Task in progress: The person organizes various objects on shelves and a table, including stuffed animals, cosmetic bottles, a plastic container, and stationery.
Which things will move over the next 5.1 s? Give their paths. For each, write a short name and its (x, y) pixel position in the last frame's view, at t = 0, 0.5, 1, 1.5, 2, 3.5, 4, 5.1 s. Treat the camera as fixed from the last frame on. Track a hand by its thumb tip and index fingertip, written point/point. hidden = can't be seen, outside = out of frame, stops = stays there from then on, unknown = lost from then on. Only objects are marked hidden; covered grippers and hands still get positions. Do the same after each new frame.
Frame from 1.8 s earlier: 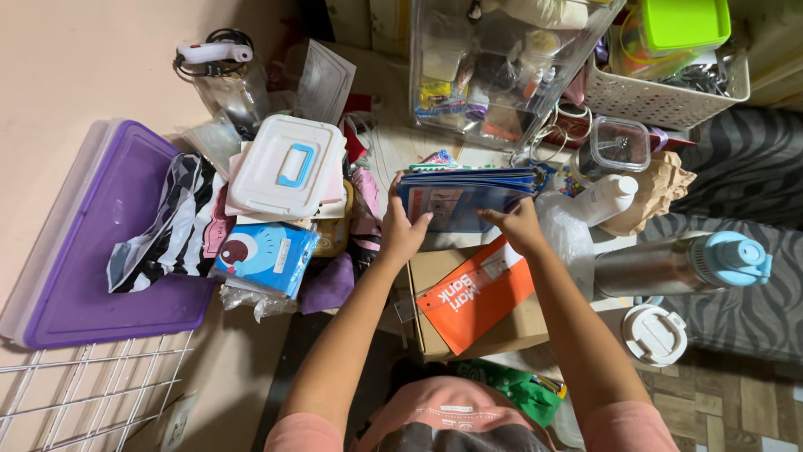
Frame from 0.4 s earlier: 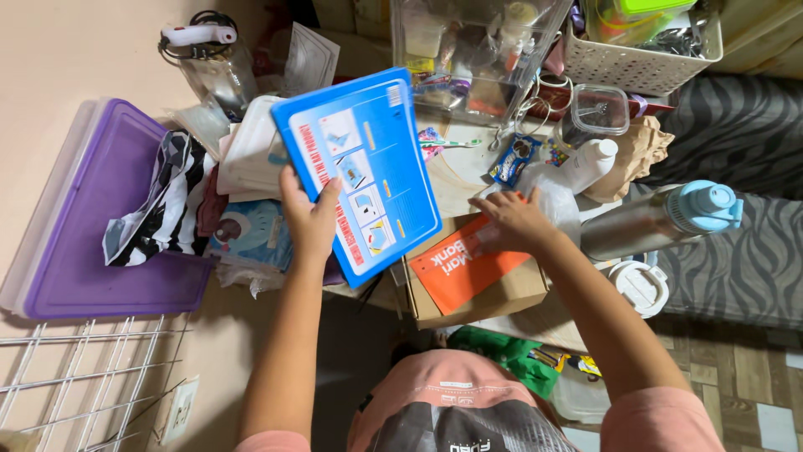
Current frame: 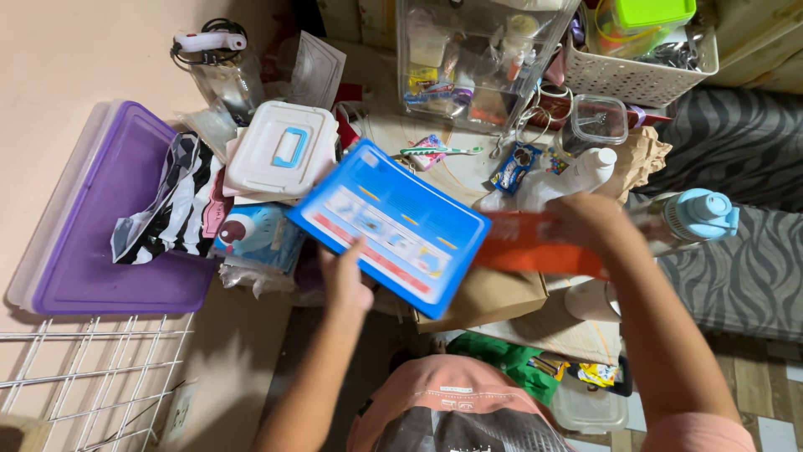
stack of flat blue printed boards: (390, 227) (447, 283) (447, 293) (457, 291) (455, 281) (455, 281) (455, 281) (461, 271)
orange MariBank envelope: (540, 245) (483, 241) (458, 280) (460, 282) (460, 288) (460, 288) (460, 288) (465, 265)
Crayola crayon box with green-and-white box: hidden hidden hidden outside outside (438, 170) (434, 185) (443, 162)
left hand: (364, 240)/(336, 219) (425, 295)/(428, 292) (402, 264)/(387, 234) (403, 281)/(394, 245) (371, 260)/(360, 237) (411, 172)/(409, 172) (403, 202)/(396, 187) (392, 264)/(407, 256)
right hand: (544, 235)/(547, 218) (511, 245)/(506, 217) (470, 272)/(466, 240) (500, 162)/(519, 110) outside (471, 198)/(461, 160) (468, 208)/(455, 168) (516, 259)/(524, 251)

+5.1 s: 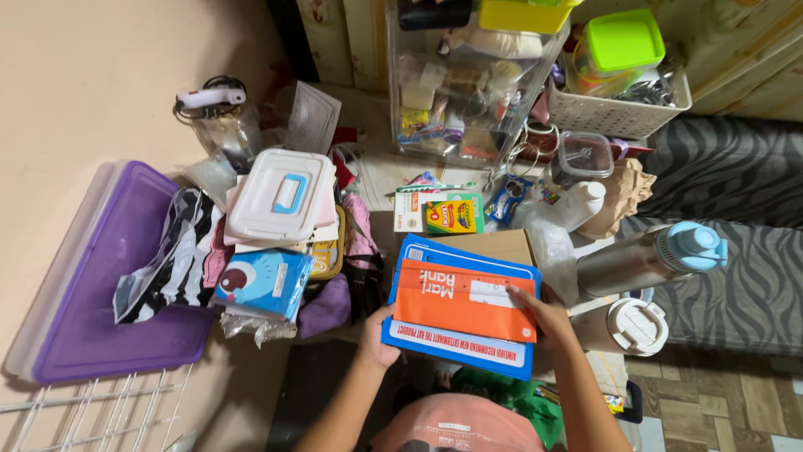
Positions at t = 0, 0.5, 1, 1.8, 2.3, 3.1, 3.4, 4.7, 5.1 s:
stack of flat blue printed boards: (462, 308) (460, 296) (454, 273) stops
orange MariBank envelope: (465, 301) (464, 281) (457, 270) stops
white paper cupcake liners: outside outside outside (436, 118) (446, 266) stops
purple cloth with black trim: (325, 306) (325, 306) (325, 306) (325, 306) (325, 306) (333, 299) (338, 287) (410, 55) (526, 64)
left hand: (393, 305)/(407, 295) (394, 296)/(401, 288) (392, 285)/(373, 266) (411, 265)/(398, 238) (406, 272)/(399, 242) (349, 316)/(327, 290) (343, 298)/(333, 294) (368, 30)/outside (367, 31)/outside
right hand: (516, 292)/(522, 281) (511, 259)/(531, 259) (490, 112)/(493, 107) (463, 137)/(458, 139) (464, 271)/(452, 246) (414, 224)/(409, 215) (410, 243)/(404, 228) (392, 79)/(389, 52) (486, 73)/(506, 67)

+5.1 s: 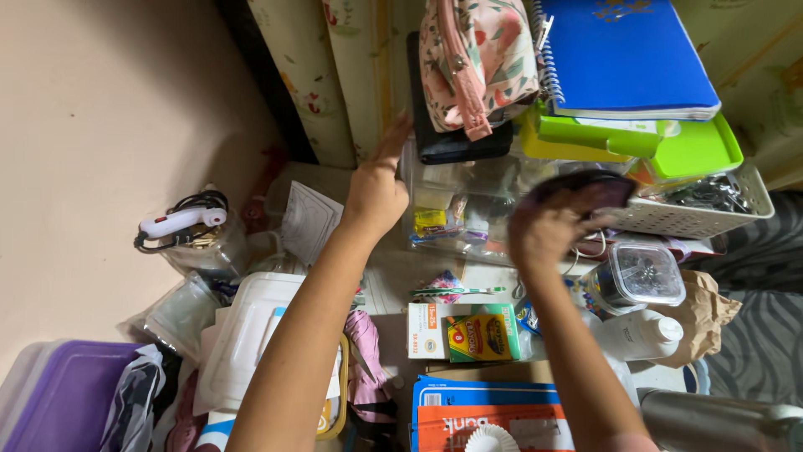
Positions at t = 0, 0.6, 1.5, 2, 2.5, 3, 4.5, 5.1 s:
purple cloth with black trim: (580, 195) (589, 192) (640, 194) (629, 341) outside stops
blue spiral notebook with small green box: (625, 56) (625, 56) (625, 56) (625, 56) (614, 66) (604, 272) (239, 433) (239, 433)
green and yellow lunch box: (587, 142) (587, 142) (587, 142) (587, 142) (587, 142) (587, 142) (691, 252) (513, 413)
left hand: (390, 177)/(409, 120) (392, 176)/(403, 119) (395, 179)/(396, 124) (609, 160)/(560, 159) (575, 133)/(571, 134) (556, 384)/(532, 313) (494, 404)/(457, 326) outside/(488, 407)
right hand: (529, 201)/(554, 196) (537, 210)/(565, 183) (667, 128)/(641, 113) (634, 316)/(627, 302) (629, 355)/(622, 324) (663, 279)/(617, 256) (761, 351)/(726, 310) (612, 429)/(583, 399)

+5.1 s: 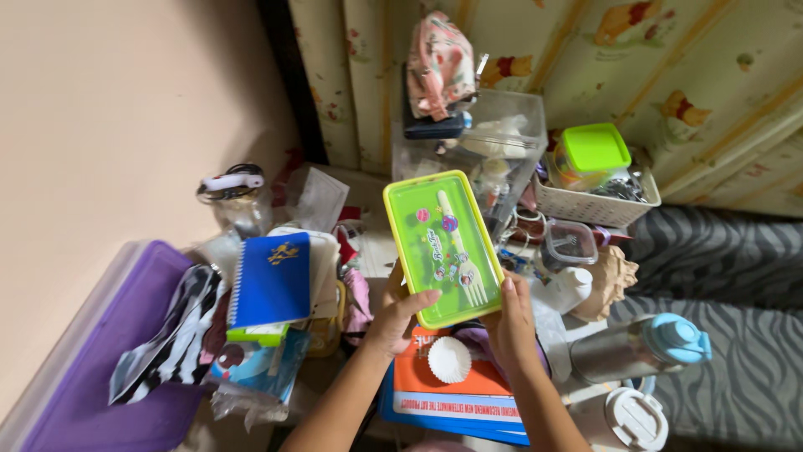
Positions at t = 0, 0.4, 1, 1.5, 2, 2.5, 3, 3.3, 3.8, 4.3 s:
green and yellow lunch box: (443, 249) (369, 358) outside hidden hidden hidden hidden hidden hidden hidden
left hand: (435, 295)/(431, 253) (382, 396)/(354, 340) outside unknown
right hand: (509, 282)/(496, 272) (458, 333)/(443, 327) outside unknown

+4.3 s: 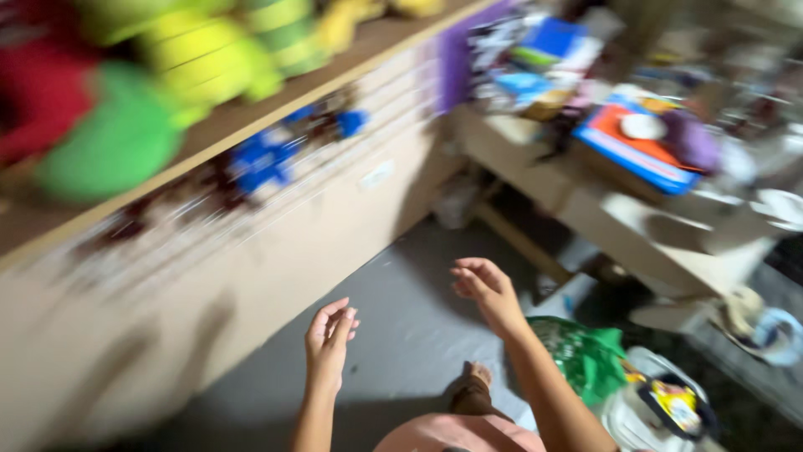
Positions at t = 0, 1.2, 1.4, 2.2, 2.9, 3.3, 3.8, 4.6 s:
purple cloth with black trim: (690, 138) (658, 135) (663, 125) (789, 45) (702, 82) (708, 97) (704, 86) (786, 40)
pink floral pouch with black wallet: outside outside outside outside (599, 70) (591, 53) (511, 47) (510, 40)
left hand: (350, 313)/(349, 302) (660, 26)/(647, 20) outside outside (568, 109)/(562, 96) (560, 92)/(557, 86) (493, 84)/(487, 75) outside
right hand: (465, 273)/(459, 265) (650, 162)/(670, 131) (664, 148)/(674, 128) outside (723, 88)/(731, 76) (727, 103)/(736, 90) (725, 91)/(733, 79) outside

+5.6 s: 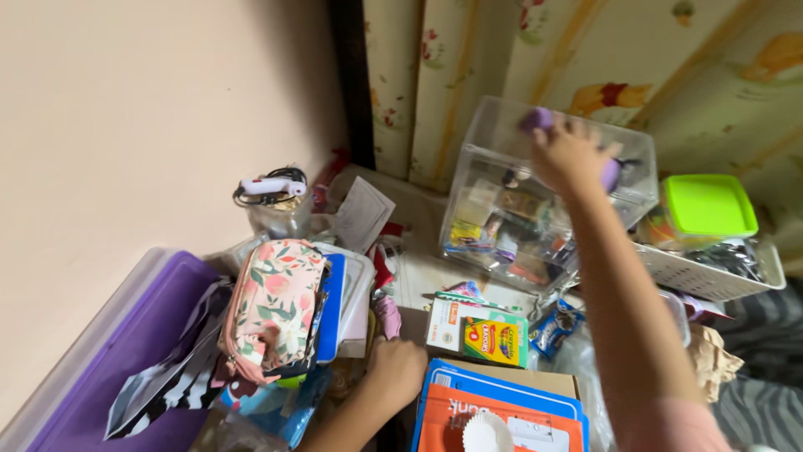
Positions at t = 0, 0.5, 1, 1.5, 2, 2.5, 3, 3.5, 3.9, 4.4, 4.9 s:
Crayola crayon box with green-and-white box: (478, 334) (478, 334) (478, 334) (478, 334) (478, 334) (478, 334) (478, 334) (478, 334) (478, 334) (472, 332) (480, 297)
purple cloth with black trim: (571, 144) (596, 134) (492, 106) (646, 139) (572, 115) (638, 213) (659, 147) (604, 255) (574, 354) (537, 417) (537, 417)
left hand: (416, 366)/(412, 368) (458, 249)/(451, 224) (475, 198)/(473, 144) (472, 187)/(482, 142) (474, 181)/(480, 140) (494, 189)/(478, 142) (496, 186)/(480, 141) (487, 188)/(479, 142) (470, 265)/(444, 222) (449, 326)/(440, 322) (426, 309)/(402, 275)
right hand: (536, 135)/(555, 114) (591, 137)/(597, 126) (489, 118)/(492, 112) (612, 138)/(624, 125) (559, 147)/(559, 131) (644, 199)/(625, 191) (685, 140)/(662, 126) (614, 248)/(611, 237) (569, 331)/(563, 332) (491, 340)/(510, 346) (509, 301)/(516, 280)

